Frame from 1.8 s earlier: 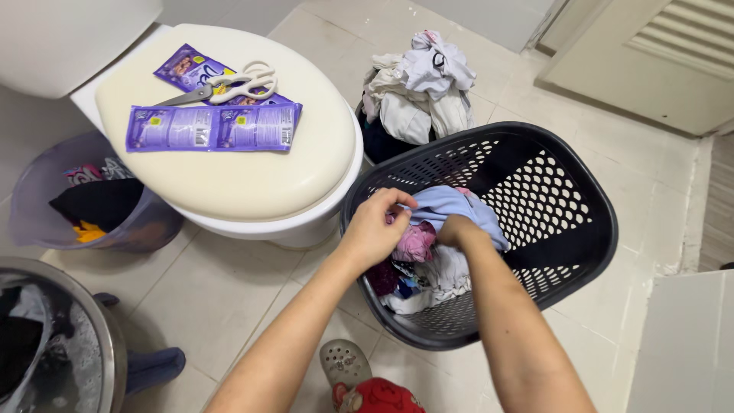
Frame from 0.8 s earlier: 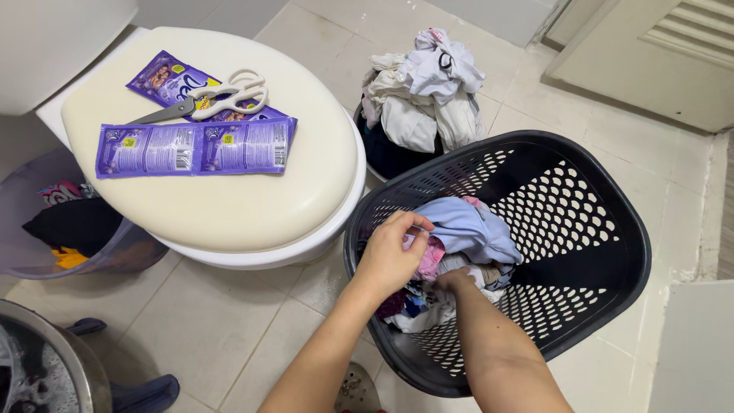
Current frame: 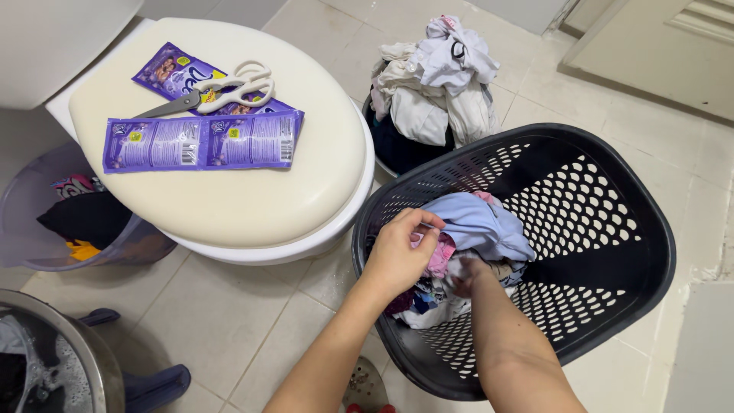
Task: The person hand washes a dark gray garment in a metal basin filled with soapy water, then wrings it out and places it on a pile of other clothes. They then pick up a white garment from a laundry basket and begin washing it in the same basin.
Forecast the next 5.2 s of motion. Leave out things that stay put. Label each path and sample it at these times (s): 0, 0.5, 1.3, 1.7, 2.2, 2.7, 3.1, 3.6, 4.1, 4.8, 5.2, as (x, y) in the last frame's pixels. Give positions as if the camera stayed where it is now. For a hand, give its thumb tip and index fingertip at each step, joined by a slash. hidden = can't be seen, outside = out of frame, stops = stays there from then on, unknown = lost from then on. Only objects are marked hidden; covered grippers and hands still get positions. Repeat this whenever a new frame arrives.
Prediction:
white garment: (455, 268) (458, 267) (473, 270) (538, 305) (634, 335) hidden (622, 287) (545, 333) outside outside outside
left hand: (434, 234)/(438, 226) (432, 234)/(436, 227) (417, 225)/(421, 218) (409, 231)/(417, 212) (431, 258)/(438, 229) (466, 290)/(452, 219) (439, 224)/(440, 197) (424, 173)/(447, 155) (220, 204)/(262, 166) outside outside
right hand: (459, 256)/(457, 263) (448, 256)/(447, 268) (470, 255)/(472, 255) (499, 250)/(487, 239) (516, 241)/(502, 230) (516, 227)/(503, 217) (550, 210)/(523, 187) (493, 202)/(459, 203) (409, 170)/(384, 168) (68, 298)/(90, 280) (47, 356)/(76, 342)

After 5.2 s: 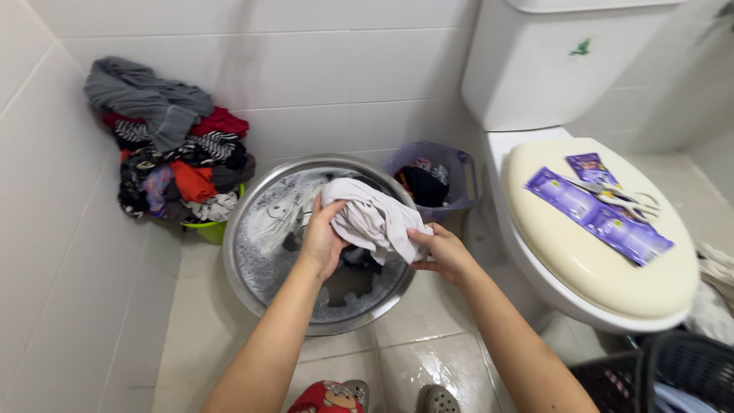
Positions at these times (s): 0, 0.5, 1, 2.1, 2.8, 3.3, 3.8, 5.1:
white garment: (373, 219) (356, 251) (345, 240) (337, 248) (343, 255) (328, 265) (331, 260) (343, 268)
left hand: (338, 202)/(340, 185) (337, 248)/(320, 216) (343, 279)/(337, 241) (300, 283)/(308, 240) (300, 261)/(311, 237) (314, 238)/(308, 206) (317, 249)/(318, 227) (326, 299)/(331, 256)
right hand: (411, 231)/(414, 234) (395, 238)/(403, 212) (359, 262)/(357, 234) (377, 226)/(377, 232) (379, 180)/(370, 183) (350, 276)/(348, 260) (354, 251)/(354, 252) (362, 283)/(361, 266)

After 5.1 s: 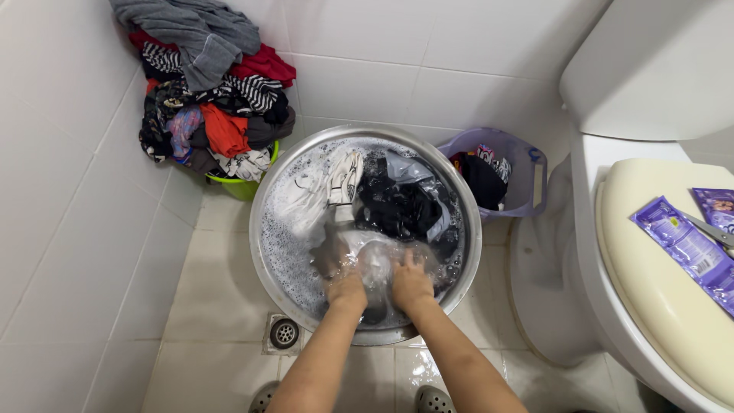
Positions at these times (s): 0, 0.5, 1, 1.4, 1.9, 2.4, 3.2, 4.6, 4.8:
white garment: (376, 259) (379, 268) (383, 262) (383, 264) (374, 265) (357, 264) (370, 263) (383, 266) (385, 269)
left hand: (352, 291)/(364, 244) (340, 291)/(345, 249) (331, 259)/(336, 206) (338, 221)/(332, 168) (334, 267)/(329, 220) (336, 281)/(337, 245) (332, 277)/(329, 237) (379, 267)/(355, 222) (384, 269)/(380, 227)
right hand: (394, 281)/(395, 261) (407, 286)/(416, 242) (428, 261)/(420, 219) (464, 245)/(434, 192) (429, 271)/(427, 220) (382, 292)/(380, 250) (405, 261)/(399, 225) (396, 275)/(406, 232) (388, 269)/(403, 237)

